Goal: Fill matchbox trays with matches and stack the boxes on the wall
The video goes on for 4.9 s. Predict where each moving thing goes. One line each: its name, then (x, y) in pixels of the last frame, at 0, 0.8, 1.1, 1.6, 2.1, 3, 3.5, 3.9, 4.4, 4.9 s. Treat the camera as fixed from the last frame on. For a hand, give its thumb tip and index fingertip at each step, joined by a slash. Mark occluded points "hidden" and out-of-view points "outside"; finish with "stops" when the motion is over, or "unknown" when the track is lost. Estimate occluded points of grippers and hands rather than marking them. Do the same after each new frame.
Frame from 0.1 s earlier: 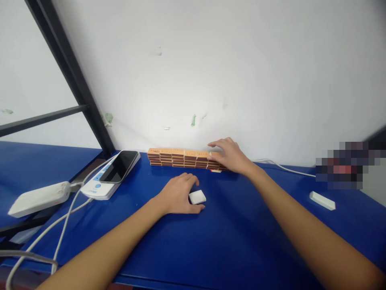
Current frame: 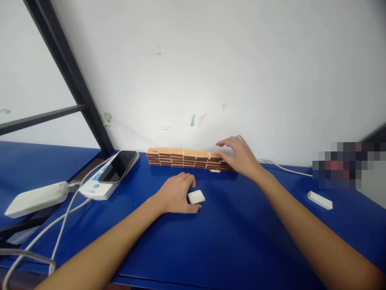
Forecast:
white matchbox tray: (196, 197) (202, 195) (201, 195) (201, 194) (203, 193) (206, 191) (204, 189) (203, 189) (203, 192) (202, 192)
red-tipped match: (215, 171) (213, 175) (213, 175) (206, 185) (198, 195) (201, 195) (200, 192) (199, 192) stops
long white cardboard tray: (320, 200) (320, 200) (320, 200) (320, 200) (320, 200) hidden hidden (303, 195) (307, 194) (307, 194)
left hand: (199, 208)/(194, 190) (202, 203)/(200, 188) (200, 204)/(197, 191) (199, 202)/(197, 192) (201, 200)/(199, 192) (203, 199)/(202, 190) (202, 194)/(201, 187) (202, 195)/(200, 187) (202, 198)/(201, 185) (167, 143)/(161, 150)
right hand: (216, 152)/(216, 148) (217, 174)/(217, 176) (218, 176)/(218, 177) (212, 183)/(213, 186) (215, 183)/(214, 183) (251, 167)/(250, 167) unknown

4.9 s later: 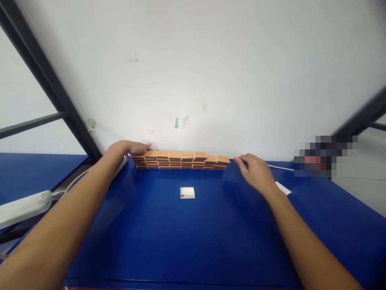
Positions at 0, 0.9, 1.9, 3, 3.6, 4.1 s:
white matchbox tray: (188, 193) (188, 193) (188, 193) hidden (201, 189) hidden
orange matchbox sleeve: hidden hidden (206, 186) (195, 186) (194, 188) (216, 155)
left hand: (153, 146)/(148, 153) (159, 141)/(150, 153) (189, 192)/(189, 174) (195, 196)/(195, 177) (196, 198)/(198, 174) (175, 172)/(179, 162)
right hand: (236, 158)/(236, 165) (237, 158)/(238, 165) (209, 191)/(204, 183) (199, 193)/(198, 182) (195, 197)/(193, 185) (218, 160)/(219, 145)

